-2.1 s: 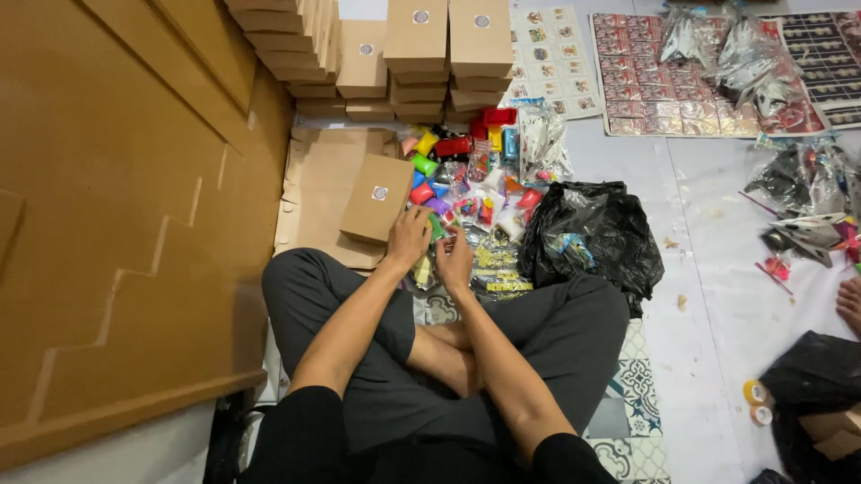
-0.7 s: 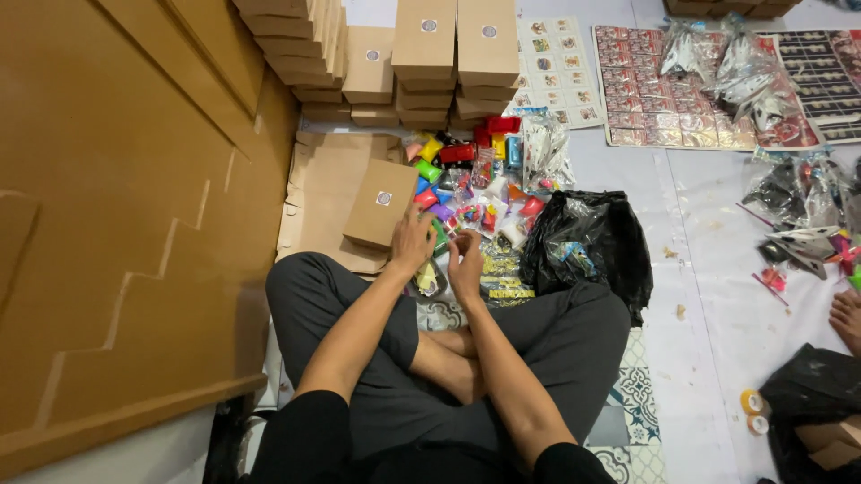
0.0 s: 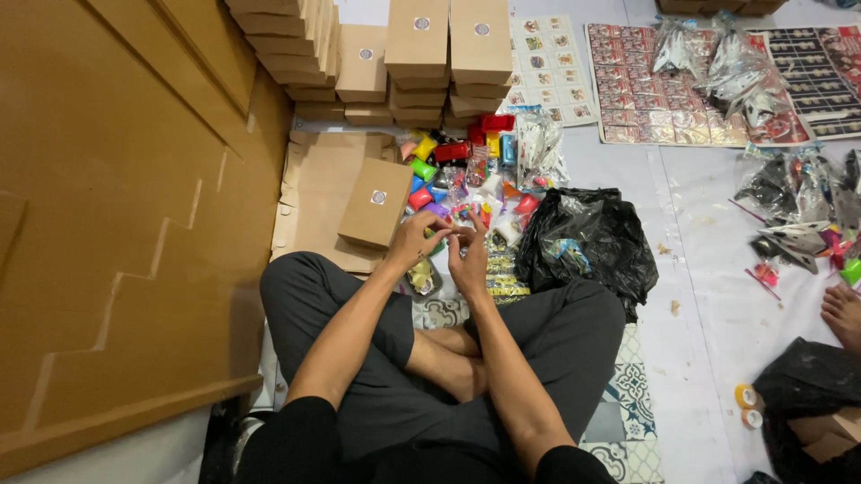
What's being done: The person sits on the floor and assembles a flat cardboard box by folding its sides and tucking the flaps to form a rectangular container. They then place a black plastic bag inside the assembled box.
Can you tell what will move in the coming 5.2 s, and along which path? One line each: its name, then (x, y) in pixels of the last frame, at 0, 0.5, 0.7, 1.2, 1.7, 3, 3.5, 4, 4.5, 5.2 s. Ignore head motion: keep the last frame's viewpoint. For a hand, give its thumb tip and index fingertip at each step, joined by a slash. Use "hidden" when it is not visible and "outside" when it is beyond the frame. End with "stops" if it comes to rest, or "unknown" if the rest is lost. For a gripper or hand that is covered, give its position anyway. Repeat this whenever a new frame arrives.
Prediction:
closed brown cardboard box with round sticker: (375, 202) (375, 202) (375, 202) (370, 195) (370, 194) (460, 201) (462, 195) (454, 192) (455, 190) (472, 205)
left hand: (450, 234)/(448, 230) (444, 228)/(443, 224) (444, 229)/(444, 226) (391, 228)/(373, 190) (390, 225)/(372, 185) (444, 234)/(453, 216) (443, 231)/(452, 217) (443, 227)/(453, 216) (444, 227)/(455, 215) (476, 263)/(489, 226)
right hand: (450, 237)/(469, 210) (447, 230)/(450, 224) (449, 229)/(451, 226) (462, 228)/(462, 227) (468, 229)/(468, 229) (469, 220)/(469, 221) (465, 211)/(466, 211) (462, 210)/(467, 211) (462, 209)/(467, 212) (493, 222)/(500, 224)

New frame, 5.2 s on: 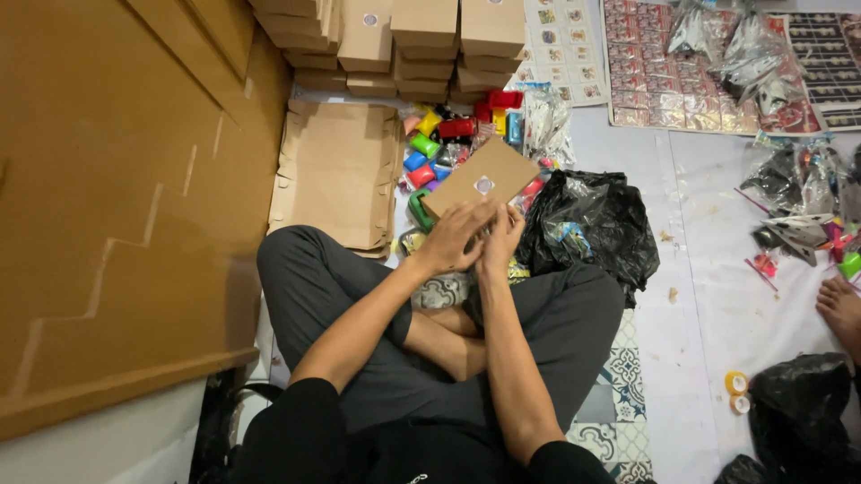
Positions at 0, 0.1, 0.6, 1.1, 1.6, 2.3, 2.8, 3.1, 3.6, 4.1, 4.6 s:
closed brown cardboard box with round sticker: (482, 184) (485, 186) (443, 136) (438, 52) outside outside (421, 7) stops
flat brown cardboard box blank: (336, 172) (336, 172) (336, 172) (336, 172) (336, 172) (336, 172) (336, 172) (336, 172) (334, 177) (333, 176) (375, 171)
left hand: (484, 243)/(499, 206) (488, 243)/(498, 211) (429, 168)/(399, 138) (437, 102)/(405, 74) (430, 20)/outside (423, 20)/outside (401, 171)/(403, 161) (393, 184)/(378, 174) (390, 207)/(375, 196) (362, 182)/(362, 186) (412, 181)/(418, 177)
right hand: (502, 202)/(509, 206) (511, 204)/(513, 207) (460, 175)/(477, 154) (453, 104)/(474, 81) (435, 32)/(463, 3) (445, 39)/(466, 8) (448, 213)/(445, 205) (457, 210)/(452, 203) (476, 212)/(470, 202) (455, 202)/(451, 194) (410, 156)/(412, 154)

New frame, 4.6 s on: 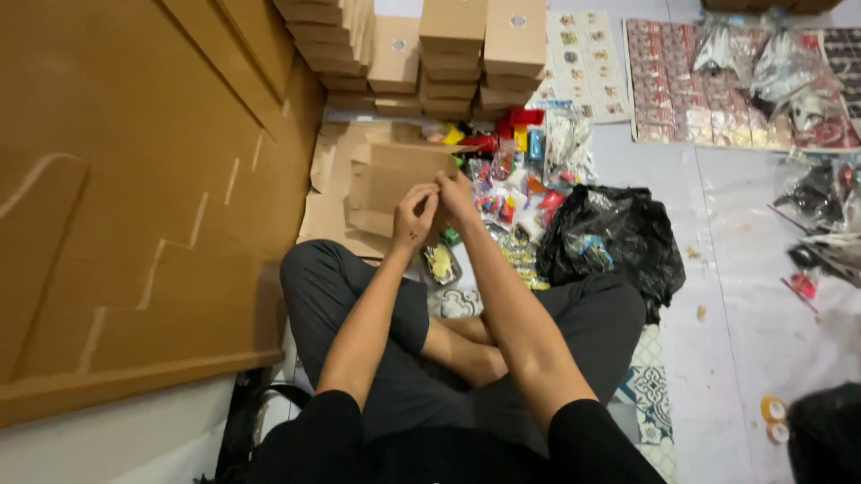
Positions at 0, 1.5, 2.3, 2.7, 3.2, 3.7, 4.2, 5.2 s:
flat brown cardboard box blank: (400, 186) (462, 150) (478, 162) (481, 175) (479, 190) (518, 203) (507, 190) (467, 190)
left hand: (436, 195)/(442, 192) (438, 166)/(417, 164) (470, 167)/(461, 161) (464, 154)/(450, 150) (444, 145)/(436, 153) (470, 193)/(459, 184) (433, 180)/(455, 174) (475, 192)/(442, 172)
right hand: (434, 171)/(436, 169) (432, 222)/(453, 201) (473, 213)/(490, 200) (494, 224)/(508, 217) (516, 239)/(512, 227) (555, 234)/(530, 226) (520, 230)/(528, 225) (507, 235)/(499, 225)

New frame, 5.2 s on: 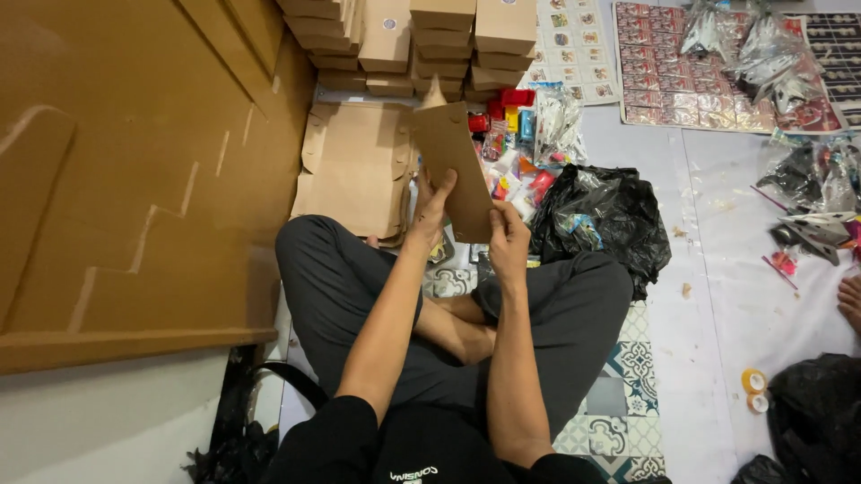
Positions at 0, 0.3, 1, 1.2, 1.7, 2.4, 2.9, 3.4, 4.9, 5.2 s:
flat brown cardboard box blank: (453, 164) (491, 165) (470, 145) (450, 156) (455, 163) (463, 160) (474, 165) (511, 177) (487, 190) (475, 199)
left hand: (462, 167)/(430, 149) (478, 195)/(469, 181) (495, 204)/(495, 214) (480, 205)/(485, 210) (479, 197)/(478, 204) (485, 204)/(492, 227) (436, 187)/(433, 197) (443, 200)/(444, 200) (458, 190)/(443, 178) (456, 154)/(435, 125)
right hand: (494, 212)/(485, 201) (502, 202)/(506, 197) (505, 204)/(510, 203) (499, 207)/(506, 205) (488, 213)/(494, 209) (500, 213)/(501, 215) (506, 216)/(506, 218) (516, 215)/(519, 207) (509, 223)/(505, 226) (500, 229)/(497, 233)

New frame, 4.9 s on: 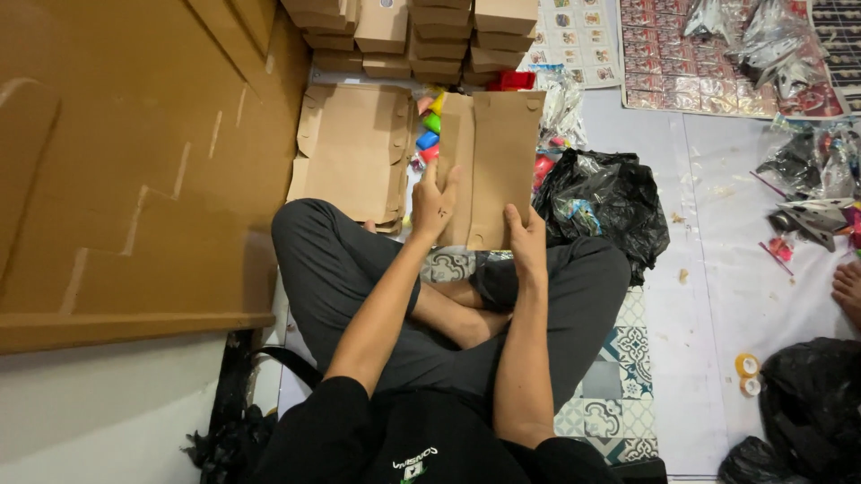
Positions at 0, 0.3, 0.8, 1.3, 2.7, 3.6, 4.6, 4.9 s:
flat brown cardboard box blank: (487, 171) (474, 180) (473, 181) (480, 177) (487, 168) (483, 160) (463, 202) (456, 209)
left hand: (457, 171)/(442, 159) (455, 132)/(434, 103) (429, 114)/(410, 85) (452, 163)/(446, 152) (484, 155)/(470, 127) (498, 171)/(458, 129) (449, 131)/(430, 122) (454, 133)/(438, 141)
right hand: (509, 204)/(505, 208) (499, 211)/(497, 215) (499, 215)/(497, 216) (495, 213)/(507, 193) (488, 201)/(491, 188) (498, 194)/(495, 180) (471, 222)/(480, 211) (475, 210)/(474, 210)

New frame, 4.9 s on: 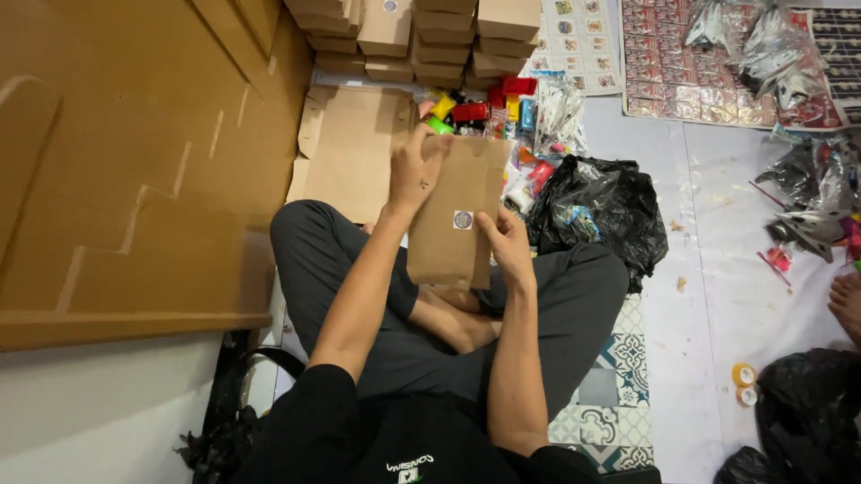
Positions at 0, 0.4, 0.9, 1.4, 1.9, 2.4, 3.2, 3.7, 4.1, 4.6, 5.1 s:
flat brown cardboard box blank: (456, 212) (454, 227) (465, 219) (534, 187) (511, 191) (498, 191) (466, 178) (465, 206) (469, 227) (467, 249) (454, 260)
left hand: (456, 136)/(440, 144) (473, 139)/(455, 158) (459, 135)/(441, 159) (479, 186)/(478, 177) (486, 195)/(470, 174) (476, 186)/(459, 171) (429, 144)/(401, 138) (423, 152)/(423, 143) (416, 156)/(440, 148) (451, 199)/(463, 181) (425, 171)/(432, 179)
right hand: (475, 214)/(475, 213) (470, 223)/(477, 233) (486, 214)/(486, 213) (547, 201)/(547, 201) (511, 207)/(526, 192) (502, 208)/(512, 197) (529, 209)/(532, 201) (499, 233)/(517, 197) (501, 228)/(505, 197) (511, 221)/(510, 215) (535, 217)/(550, 193)

